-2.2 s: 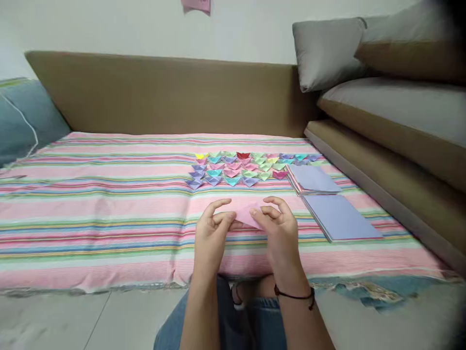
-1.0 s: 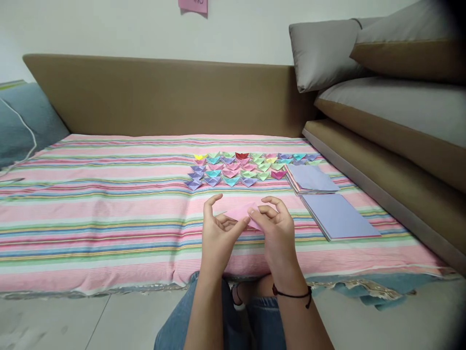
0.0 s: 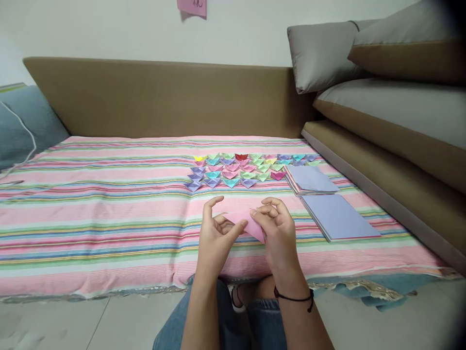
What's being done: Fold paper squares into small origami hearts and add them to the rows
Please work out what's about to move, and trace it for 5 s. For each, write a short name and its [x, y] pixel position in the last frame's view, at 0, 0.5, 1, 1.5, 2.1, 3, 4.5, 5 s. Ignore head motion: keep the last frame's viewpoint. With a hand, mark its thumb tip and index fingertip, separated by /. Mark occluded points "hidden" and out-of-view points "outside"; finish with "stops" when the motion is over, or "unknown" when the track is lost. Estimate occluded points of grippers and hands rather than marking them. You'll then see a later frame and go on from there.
pink folded origami paper: [247, 222] [249, 222] [241, 213] [239, 221] [250, 212] [235, 232] [237, 216] [234, 214]
left hand: [245, 219]/[225, 200] [250, 224]/[225, 202] [234, 212]/[215, 200] [238, 220]/[216, 206] [242, 224]/[225, 205] [230, 217]/[220, 209] [237, 216]/[232, 209] [235, 214]/[232, 206]
right hand: [252, 210]/[264, 204] [258, 207]/[270, 206] [253, 209]/[264, 204] [241, 219]/[245, 215] [255, 208]/[256, 206] [234, 225]/[233, 214] [245, 213]/[244, 209] [237, 218]/[234, 210]

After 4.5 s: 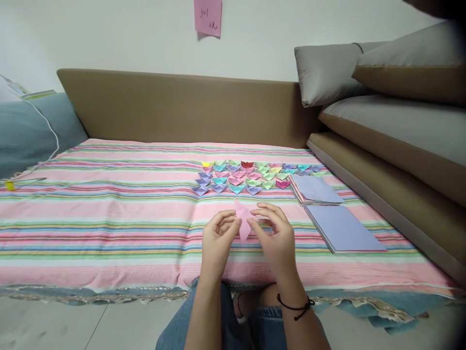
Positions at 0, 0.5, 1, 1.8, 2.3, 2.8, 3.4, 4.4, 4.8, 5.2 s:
pink folded origami paper: [244, 221] [241, 218] [244, 218] [257, 228] [258, 226] [258, 234] [248, 219] [243, 235] [243, 234] [243, 229]
left hand: [244, 220]/[239, 214] [243, 218]/[239, 211] [243, 220]/[243, 212] [247, 225]/[248, 214] [263, 243]/[260, 217] [252, 242]/[251, 225] [241, 219]/[238, 219] [242, 223]/[240, 221] [240, 224]/[238, 216] [238, 222]/[234, 220]
right hand: [252, 218]/[251, 214] [245, 222]/[241, 214] [247, 223]/[244, 211] [254, 226]/[257, 211] [254, 229]/[254, 216] [249, 234]/[249, 226] [252, 220]/[245, 219] [244, 227]/[246, 222] [246, 225]/[246, 220] [241, 232]/[250, 204]

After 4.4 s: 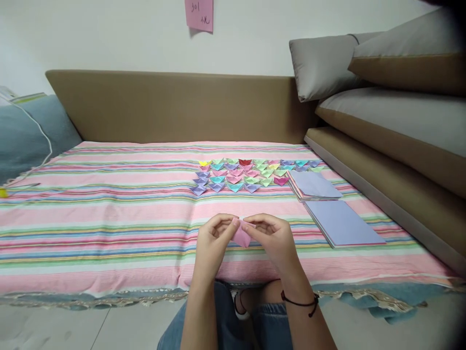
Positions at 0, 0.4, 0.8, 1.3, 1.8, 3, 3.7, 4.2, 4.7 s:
pink folded origami paper: [242, 234] [242, 233] [242, 228] [247, 225] [248, 228] [241, 223] [238, 222] [237, 224] [235, 224]
left hand: [240, 222]/[238, 220] [238, 223]/[236, 216] [236, 222]/[232, 219] [246, 229]/[235, 218] [246, 234]/[236, 222] [237, 233]/[236, 216] [243, 238]/[241, 221] [238, 235]/[241, 225] [240, 232]/[243, 228]
right hand: [242, 226]/[244, 221] [244, 225]/[244, 219] [240, 232]/[248, 202] [247, 221]/[263, 198] [254, 217]/[263, 207] [251, 223]/[246, 216] [244, 232]/[242, 223] [247, 235]/[241, 214] [246, 234]/[245, 225]

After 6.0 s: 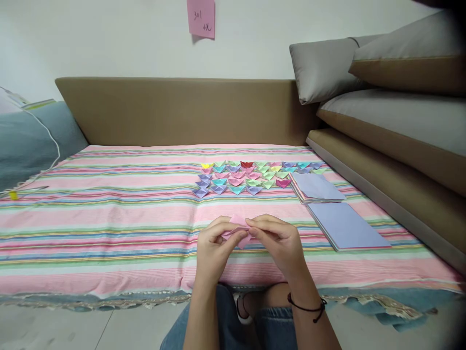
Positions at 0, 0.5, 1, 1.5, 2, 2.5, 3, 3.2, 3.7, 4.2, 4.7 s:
pink folded origami paper: [239, 229] [243, 230] [246, 225] [245, 234] [250, 236] [250, 236] [249, 236] [251, 237] [248, 227] [252, 221] [246, 229]
left hand: [246, 231]/[247, 232] [247, 230]/[248, 229] [242, 226]/[237, 225] [240, 226]/[242, 225] [242, 226]/[242, 226] [246, 228]/[242, 219] [246, 228]/[243, 226] [246, 228]/[243, 225] [242, 223]/[236, 220] [245, 226]/[235, 220] [245, 225]/[243, 230]
right hand: [249, 230]/[244, 224] [253, 227]/[253, 227] [256, 223]/[257, 222] [250, 228]/[250, 228] [249, 227]/[253, 221] [252, 226]/[259, 217] [253, 223]/[254, 221] [255, 223]/[258, 216] [247, 227]/[256, 206] [253, 223]/[267, 201] [247, 229]/[261, 203]

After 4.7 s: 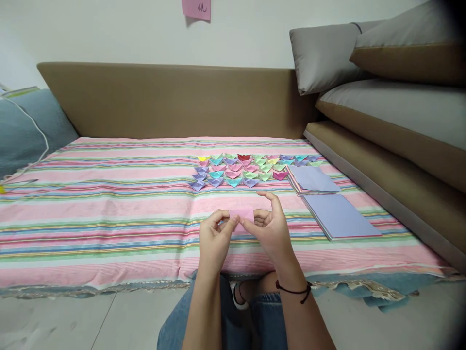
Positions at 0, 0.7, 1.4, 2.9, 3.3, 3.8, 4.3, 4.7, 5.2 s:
pink folded origami paper: [242, 220] [239, 216] [237, 216] [241, 210] [241, 207] [239, 223] [234, 217] [237, 215] [239, 210]
left hand: [241, 216]/[239, 221] [239, 215]/[235, 220] [239, 216]/[238, 217] [232, 213]/[232, 229] [230, 215]/[231, 210] [236, 227]/[244, 220] [240, 229]/[239, 223] [240, 218]/[241, 221] [232, 214]/[230, 217]
right hand: [242, 220]/[256, 195] [241, 217]/[257, 191] [248, 213]/[261, 195] [239, 222]/[251, 201] [245, 218]/[249, 197] [249, 225]/[237, 215] [246, 222]/[242, 224] [245, 217]/[245, 219] [249, 212]/[251, 213]

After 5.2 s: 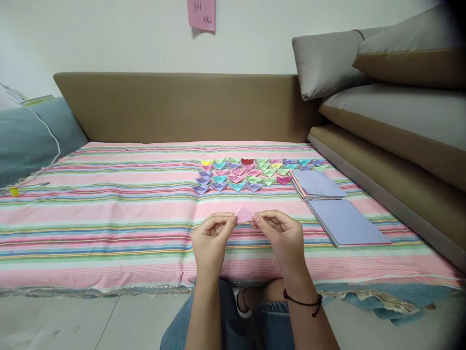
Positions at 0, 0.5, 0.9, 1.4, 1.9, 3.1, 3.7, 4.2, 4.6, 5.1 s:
pink folded origami paper: [244, 215] [243, 226] [243, 230] [241, 223] [242, 226] [251, 234] [240, 216] [237, 225] [238, 223] [243, 220]
left hand: [236, 219]/[234, 222] [239, 223]/[238, 219] [241, 224]/[240, 226] [236, 217]/[234, 218] [237, 219]/[226, 209] [247, 228]/[228, 217] [237, 220]/[223, 217] [239, 219]/[238, 221] [237, 215]/[236, 214] [239, 218]/[235, 217]
right hand: [254, 217]/[255, 219] [249, 226]/[250, 227] [250, 222]/[253, 223] [243, 224]/[255, 207] [242, 227]/[250, 212] [252, 216]/[255, 228] [242, 223]/[243, 224] [241, 224]/[240, 226] [245, 221]/[241, 217] [245, 222]/[246, 219]

